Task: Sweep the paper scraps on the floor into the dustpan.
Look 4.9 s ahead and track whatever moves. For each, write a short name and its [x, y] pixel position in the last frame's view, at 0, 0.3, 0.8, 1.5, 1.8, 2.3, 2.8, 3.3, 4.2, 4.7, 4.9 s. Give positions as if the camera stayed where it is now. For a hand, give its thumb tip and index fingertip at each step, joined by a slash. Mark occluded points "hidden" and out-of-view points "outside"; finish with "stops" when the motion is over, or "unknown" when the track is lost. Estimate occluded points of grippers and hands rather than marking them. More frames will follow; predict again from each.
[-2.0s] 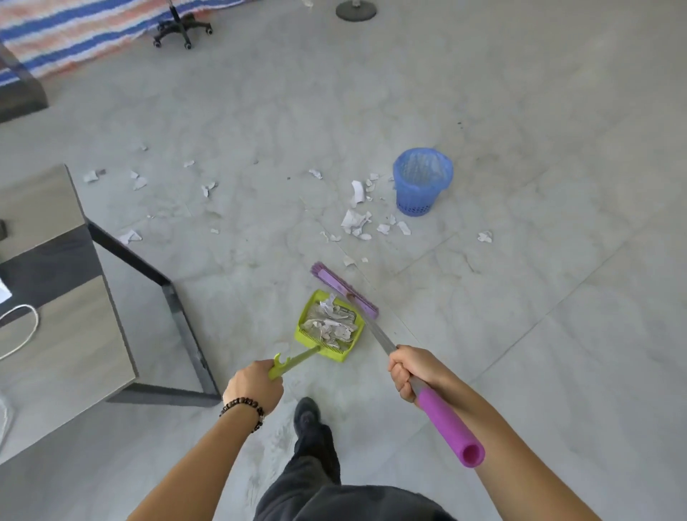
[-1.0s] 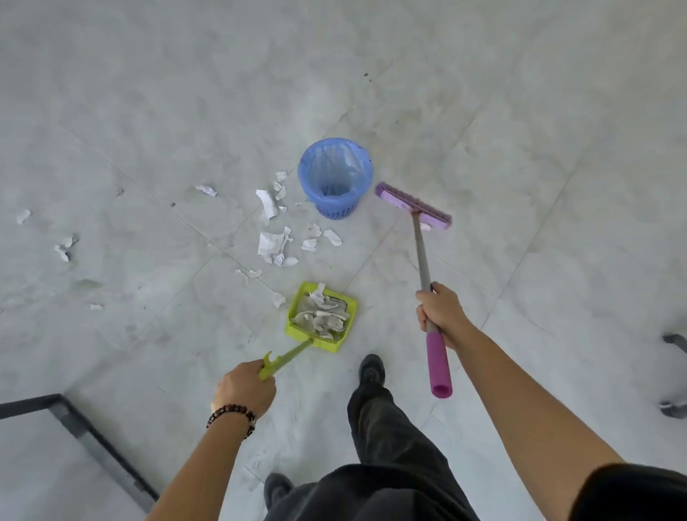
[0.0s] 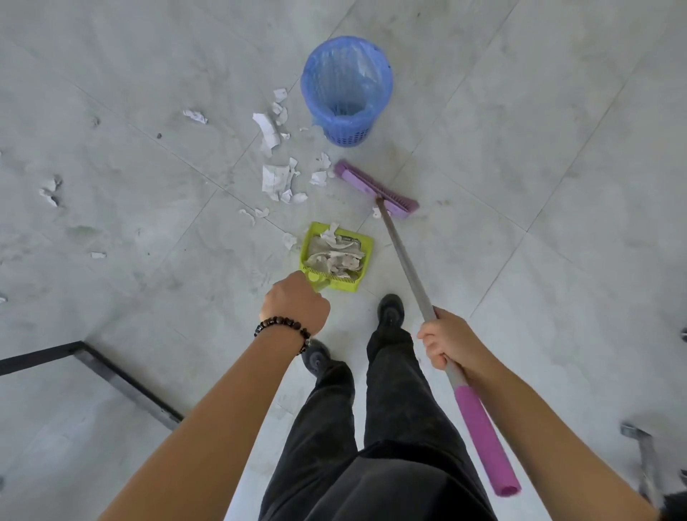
green long-handled dustpan: [334, 264] [325, 274] [318, 305] [236, 357] [222, 348] [219, 339] [218, 333] [223, 335] [229, 322] [238, 311] [235, 311]
purple broom: [418, 292] [423, 281] [422, 336] [308, 304] [321, 303] [296, 258] [343, 293] [329, 244] [354, 279] [336, 312] [332, 309]
heap of paper scraps: [336, 254] [325, 266] [316, 293] [236, 342] [221, 335] [217, 324] [215, 319] [220, 320] [233, 310] [245, 295] [245, 298]
left hand: [308, 293]/[306, 293] [305, 301]/[307, 302] [296, 319]/[293, 319] [196, 420]/[206, 420] [181, 403]/[189, 402] [171, 396]/[180, 398] [171, 393]/[183, 394] [171, 396]/[182, 397] [174, 367]/[193, 361] [168, 345]/[185, 339] [168, 347]/[185, 342]
right hand: [420, 331]/[422, 323] [433, 326]/[427, 320] [454, 380]/[467, 364] [321, 330]/[318, 329] [341, 326]/[339, 327] [310, 276]/[313, 280] [377, 319]/[385, 333] [353, 273]/[349, 281] [374, 297]/[369, 310] [348, 319]/[350, 336] [351, 306]/[357, 323]

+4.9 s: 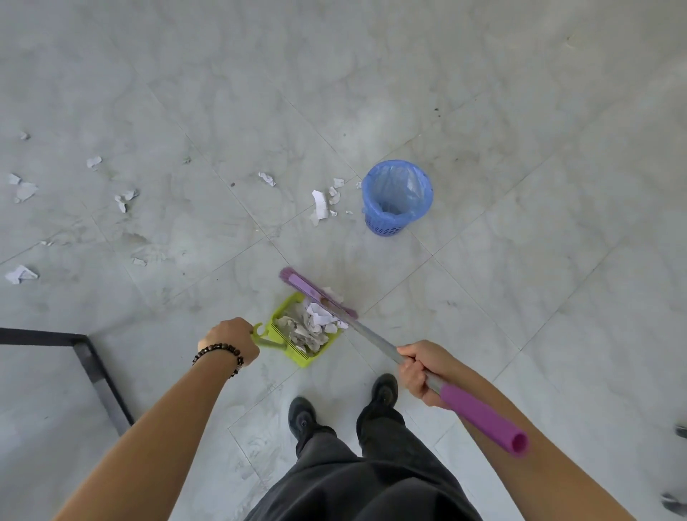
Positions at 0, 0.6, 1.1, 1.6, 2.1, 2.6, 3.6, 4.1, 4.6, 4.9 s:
green long-handled dustpan: [297, 334] [293, 340] [294, 348] [283, 372] [275, 388] [271, 391] [252, 393] [252, 344] [289, 216] [291, 171]
purple broom: [386, 348] [376, 324] [393, 355] [363, 343] [379, 377] [357, 380] [316, 407] [343, 340] [351, 185] [353, 136]
heap of paper scraps: [308, 325] [302, 322] [300, 337] [288, 353] [281, 373] [277, 374] [257, 378] [259, 329] [293, 203] [294, 161]
left hand: [240, 346]/[251, 347] [240, 368]/[249, 367] [242, 369]/[251, 365] [221, 405]/[229, 407] [222, 430]/[232, 420] [215, 428]/[224, 430] [215, 421]/[223, 413] [212, 367]/[219, 371] [232, 248]/[240, 253] [240, 199]/[248, 200]
right hand: [398, 351]/[407, 361] [383, 351]/[383, 355] [407, 357]/[410, 368] [371, 357]/[373, 366] [394, 379]/[398, 390] [361, 399]/[366, 418] [322, 426]/[321, 440] [350, 352]/[352, 356] [356, 201]/[353, 203] [359, 150]/[354, 149]

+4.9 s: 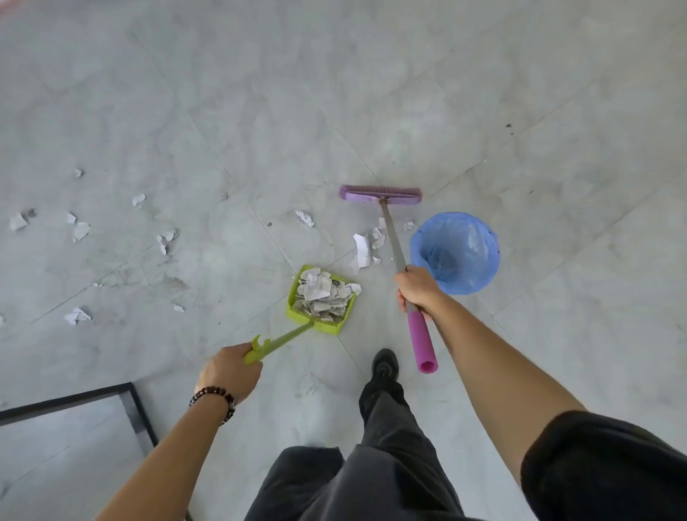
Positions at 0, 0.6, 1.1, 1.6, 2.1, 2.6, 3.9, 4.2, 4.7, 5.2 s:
green long-handled dustpan: [318, 310] [270, 306] [253, 302] [254, 294] [243, 312] [242, 328] [244, 335] [246, 337] [241, 344] [211, 314]
purple broom: [400, 264] [325, 324] [316, 291] [313, 255] [352, 347] [346, 313] [329, 337] [313, 347] [293, 383] [292, 392]
heap of paper scraps: [323, 295] [278, 293] [265, 287] [263, 279] [253, 300] [255, 314] [256, 324] [258, 325] [249, 334] [222, 303]
left hand: [254, 361]/[262, 362] [215, 312]/[215, 317] [183, 320]/[191, 323] [192, 319]/[199, 321] [188, 318]/[198, 321] [189, 337]/[198, 340] [194, 340]/[203, 342] [194, 342]/[203, 346] [218, 362]/[224, 357] [196, 352]/[195, 354]
right hand: [407, 283]/[400, 284] [330, 340]/[329, 344] [314, 309]/[313, 320] [322, 275]/[319, 278] [368, 373]/[365, 378] [354, 331]/[352, 336] [332, 357]/[338, 350] [307, 389]/[301, 388] [297, 398]/[298, 402] [292, 410]/[306, 415]

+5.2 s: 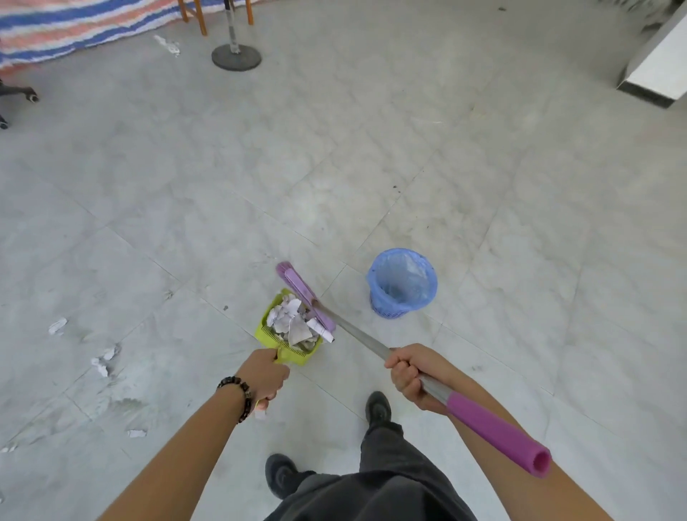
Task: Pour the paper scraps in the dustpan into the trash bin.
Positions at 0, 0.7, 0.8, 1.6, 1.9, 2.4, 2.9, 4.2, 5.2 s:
green long-handled dustpan: [287, 334] [420, 266] [440, 267] [457, 281] [458, 277] [481, 279] [494, 273] [486, 304] [494, 282]
purple broom: [384, 352] [523, 346] [540, 350] [548, 373] [549, 374] [607, 402] [632, 409] [657, 472] outside
heap of paper scraps: [293, 322] [428, 252] [449, 257] [475, 278] [472, 275] [495, 282] [513, 277] [504, 310] [507, 292]
left hand: [280, 373]/[284, 371] [391, 334]/[404, 313] [412, 334]/[422, 312] [475, 377]/[468, 379] [486, 369]/[482, 362] [489, 394]/[490, 390] [491, 397]/[490, 396] [465, 434]/[465, 432] [469, 419]/[472, 416]
right hand: [387, 367]/[403, 359] [527, 378]/[525, 351] [543, 382]/[539, 356] [554, 401]/[549, 381] [556, 402]/[552, 384] [605, 413]/[634, 423] [628, 424]/[656, 428] [649, 484]/[684, 499] outside

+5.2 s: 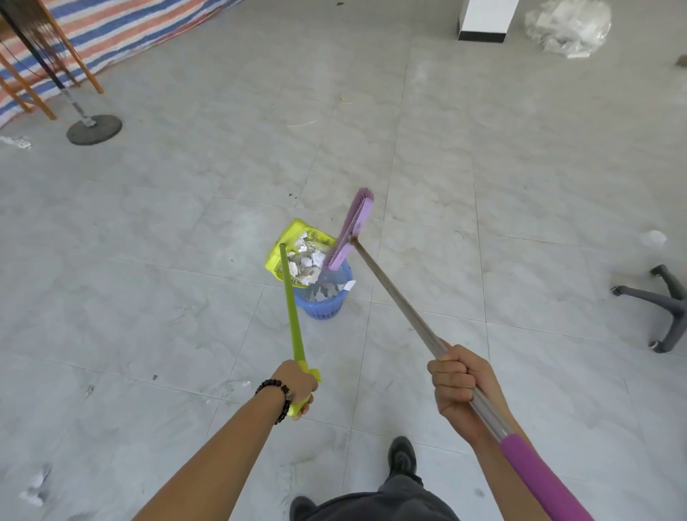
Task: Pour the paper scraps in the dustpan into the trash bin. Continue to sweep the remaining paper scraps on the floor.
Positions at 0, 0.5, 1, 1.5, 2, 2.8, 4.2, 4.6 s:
green long-handled dustpan: [294, 258] [315, 263] [314, 257] [317, 262] [307, 274] [313, 269] [298, 265] [260, 277]
purple broom: [432, 341] [429, 344] [425, 390] [416, 393] [410, 404] [405, 401] [391, 373] [386, 389]
heap of paper scraps: [307, 262] [328, 277] [328, 275] [316, 294] stops
left hand: [310, 388]/[314, 383] [306, 400]/[307, 399] [302, 418]/[303, 419] [293, 418]/[292, 422] [300, 419]/[296, 423] [304, 438]/[301, 442] [319, 392]/[318, 396] [289, 399]/[286, 404]
right hand: [443, 360]/[444, 345] [419, 364]/[430, 357] [430, 391]/[433, 389] [417, 396]/[420, 392] [411, 414]/[416, 410] [404, 414]/[407, 408] [401, 405]/[394, 364] [402, 436]/[392, 393]

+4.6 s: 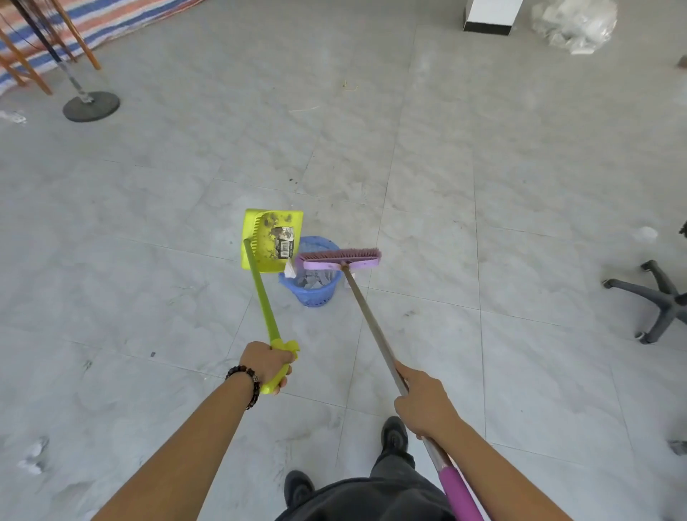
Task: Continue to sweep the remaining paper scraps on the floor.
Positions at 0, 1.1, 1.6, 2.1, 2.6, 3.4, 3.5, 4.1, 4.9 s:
green long-handled dustpan: [267, 244] [221, 300] [289, 358] [289, 363] [280, 380] [187, 485] [172, 505] outside outside
purple broom: [386, 353] [410, 328] [392, 323] [407, 367] [371, 394] [241, 377] [226, 394] [209, 456] [232, 485]
left hand: [293, 362]/[291, 365] [275, 399]/[271, 401] [289, 428]/[291, 436] [273, 396]/[269, 410] [253, 429]/[251, 427] outside outside outside outside
right hand: [401, 396]/[392, 358] [415, 352]/[412, 352] [401, 343]/[398, 339] [433, 397]/[424, 376] [389, 419]/[385, 415] [255, 392]/[256, 402] [241, 410]/[243, 420] [222, 457]/[227, 449] [259, 495]/[256, 505]

